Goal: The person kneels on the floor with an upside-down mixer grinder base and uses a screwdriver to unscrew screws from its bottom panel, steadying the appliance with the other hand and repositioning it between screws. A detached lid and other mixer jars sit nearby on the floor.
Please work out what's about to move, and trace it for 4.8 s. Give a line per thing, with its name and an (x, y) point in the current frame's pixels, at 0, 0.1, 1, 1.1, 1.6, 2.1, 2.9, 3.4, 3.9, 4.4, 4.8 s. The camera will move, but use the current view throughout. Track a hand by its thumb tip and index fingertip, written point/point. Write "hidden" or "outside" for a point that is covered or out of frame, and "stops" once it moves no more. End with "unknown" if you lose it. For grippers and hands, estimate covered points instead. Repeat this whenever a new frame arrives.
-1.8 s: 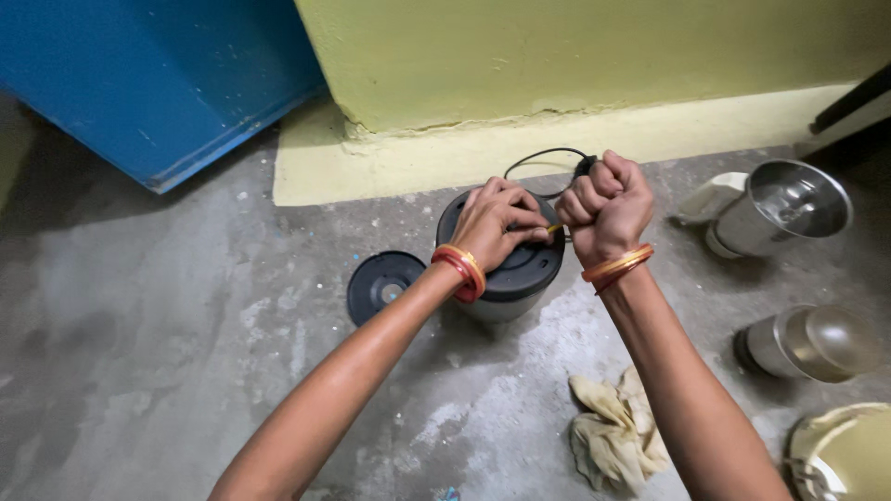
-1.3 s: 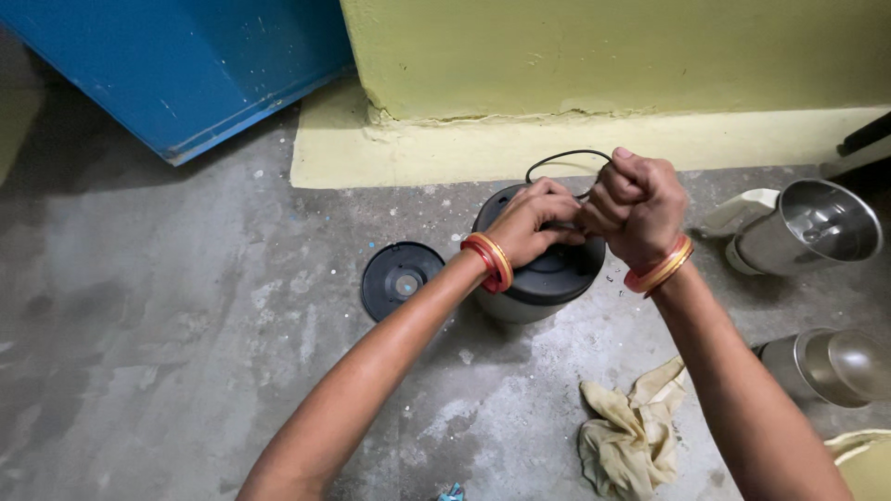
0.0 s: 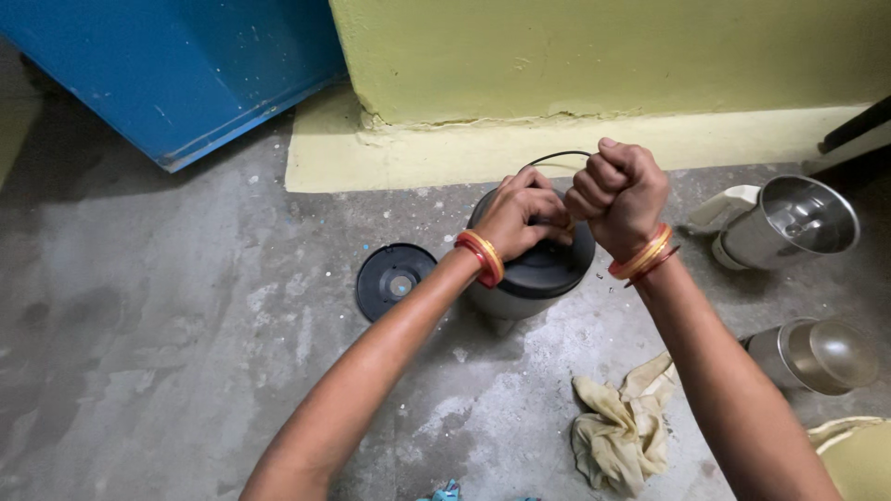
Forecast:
left hand: (565, 242)/(563, 227) (564, 245)/(562, 229) (572, 242)/(573, 226) (572, 241)/(572, 223) (579, 239)/(581, 227) (573, 243)/(573, 226) (575, 236)/(573, 220) (578, 237)/(580, 218) (575, 234)/(562, 218) (581, 228)/(584, 215) (585, 234)/(561, 217)
right hand: (611, 140)/(631, 183) (613, 139)/(634, 184) (586, 196)/(605, 198) (587, 195)/(597, 189) (592, 203)/(588, 187) (573, 201)/(598, 188) (593, 202)/(601, 154) (599, 198)/(596, 178) (582, 196)/(609, 182) (602, 193)/(603, 155) (584, 194)/(603, 184)

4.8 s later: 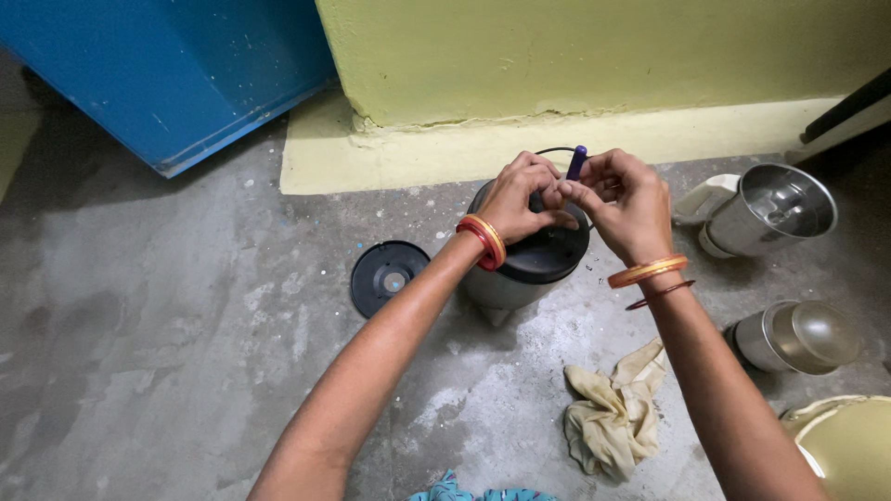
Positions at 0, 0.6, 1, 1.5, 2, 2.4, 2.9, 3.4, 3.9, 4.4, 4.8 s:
purple and yellow screwdriver: (569, 182) (550, 151) (521, 142) (543, 165) (540, 170) (554, 175) (570, 192) (564, 193) (565, 193) (558, 192) (553, 185)
left hand: (571, 225)/(548, 209) (557, 187)/(542, 183) (538, 166)/(526, 170) (546, 196)/(533, 191) (539, 202)/(530, 195) (548, 206)/(540, 198) (519, 178)/(544, 164) (518, 170)/(550, 162) (521, 170)/(551, 164) (525, 170)/(552, 167) (545, 164)/(567, 171)
right hand: (568, 185)/(586, 175) (574, 215)/(572, 207) (557, 232)/(572, 226) (628, 264)/(629, 274) (620, 296)/(627, 294) (618, 201)/(614, 197) (590, 174)/(581, 174) (579, 181)/(572, 180) (574, 181)/(572, 181) (564, 179)/(573, 182) (554, 181)/(568, 172)

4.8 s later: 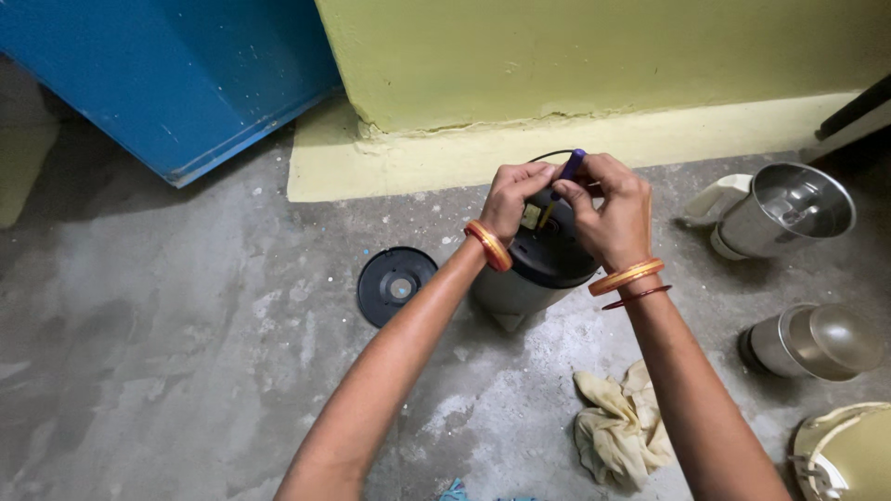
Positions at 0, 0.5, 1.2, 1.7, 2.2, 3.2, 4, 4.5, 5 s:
purple and yellow screwdriver: (558, 189) (548, 190) (517, 192) (564, 207) (557, 187) (554, 195) (565, 193) (567, 194) (554, 189)
left hand: (550, 167)/(574, 174) (538, 207)/(543, 200) (512, 215)/(520, 217) (543, 232)/(548, 220) (544, 219)/(550, 214) (538, 226)/(546, 209) (550, 228)/(552, 214) (551, 229)/(551, 215) (538, 225)/(540, 209)
right hand: (559, 184)/(574, 175) (548, 190)/(564, 182) (519, 191)/(521, 173) (569, 201)/(568, 191) (555, 181)/(555, 164) (561, 134)/(593, 172) (564, 189)/(587, 183) (572, 187)/(575, 177) (565, 185)/(556, 176)

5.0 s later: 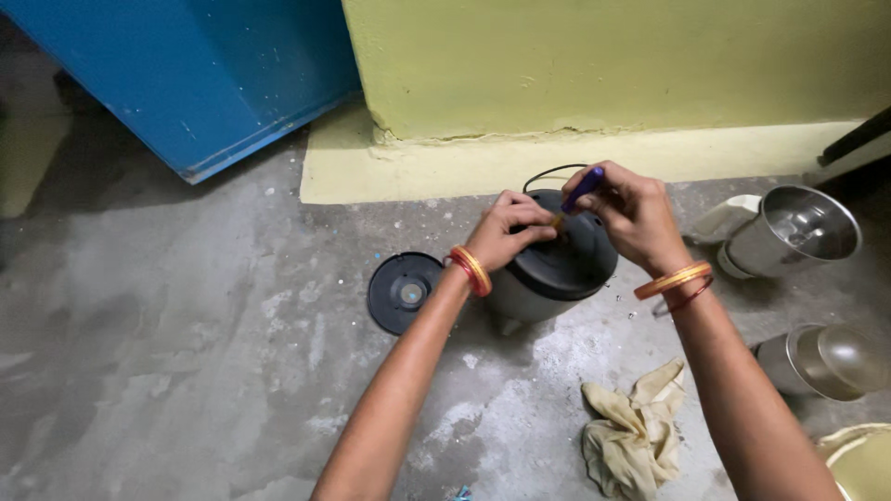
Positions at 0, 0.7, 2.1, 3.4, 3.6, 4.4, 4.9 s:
grey appliance body with black bottom panel: (553, 257) (581, 284) (578, 288) (582, 283) (583, 286) (576, 290) (567, 292)
purple and yellow screwdriver: (571, 202) (638, 281) (630, 284) (652, 265) (651, 271) (629, 261) (620, 258)
left hand: (551, 236)/(552, 221) (582, 241)/(590, 215) (588, 243)/(604, 223) (613, 279)/(617, 264) (615, 284)/(618, 271) (602, 249)/(615, 249) (591, 265)/(601, 264)
right hand: (582, 198)/(574, 189) (638, 286)/(648, 283) (660, 292)/(654, 276) (731, 220)/(702, 235) (744, 225)/(708, 277) (694, 217)/(698, 263) (665, 224)/(674, 267)

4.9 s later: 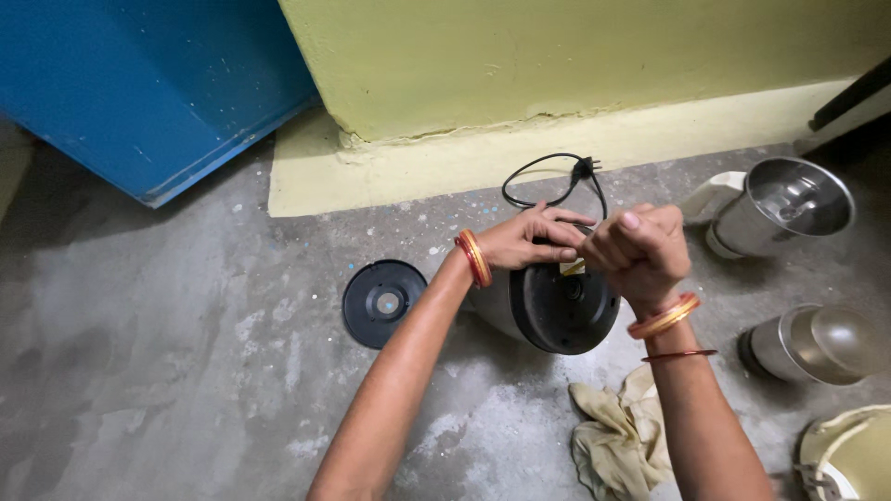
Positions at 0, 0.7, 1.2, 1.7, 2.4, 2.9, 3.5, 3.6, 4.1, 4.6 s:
grey appliance body with black bottom panel: (548, 289) (540, 259) (550, 267) (539, 263) (544, 272) (548, 277) (548, 276) (544, 279) (546, 285) (549, 289)
purple and yellow screwdriver: (593, 255) (572, 205) (589, 221) (576, 228) (593, 260) (599, 283) (589, 280) (588, 279) (589, 287) (594, 306)
left hand: (570, 259)/(581, 257) (549, 237)/(556, 224) (563, 248)/(571, 234) (548, 242)/(558, 232) (555, 226)/(555, 197) (558, 237)/(560, 210) (552, 235)/(558, 211) (553, 237)/(562, 214) (558, 244)/(570, 217) (560, 250)/(572, 223)
right hand: (635, 216)/(651, 260) (588, 195)/(599, 187) (580, 211)/(599, 228) (575, 227)/(573, 224) (599, 272)/(597, 257) (600, 282)/(592, 306) (603, 299)/(602, 284) (610, 293)/(602, 275) (591, 302)/(588, 275) (590, 307)/(582, 315)

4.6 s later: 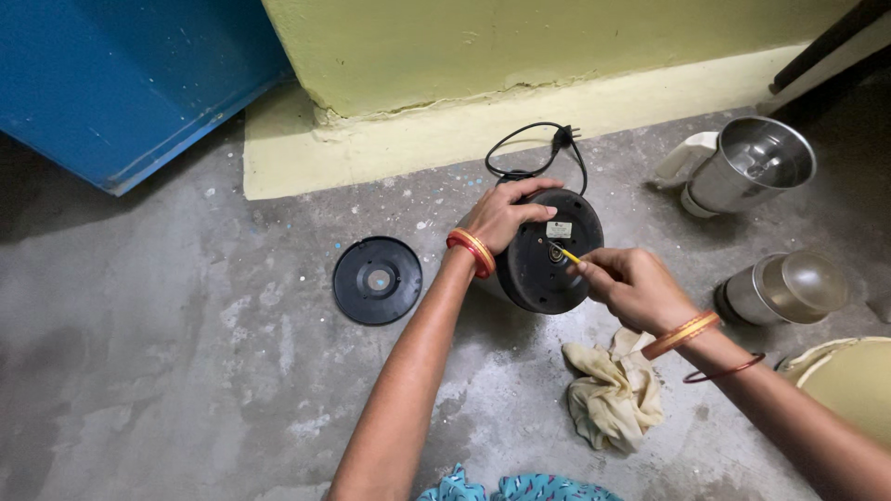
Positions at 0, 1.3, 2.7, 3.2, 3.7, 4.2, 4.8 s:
purple and yellow screwdriver: (585, 266) (591, 262) (576, 246) (580, 254) (571, 270) (576, 282) (579, 276)
right hand: (581, 267)/(573, 276) (585, 259)/(568, 273) (597, 251)/(569, 215) (575, 267)/(572, 250) (565, 271)/(567, 282) (570, 276)/(580, 279) (573, 270)/(582, 271)

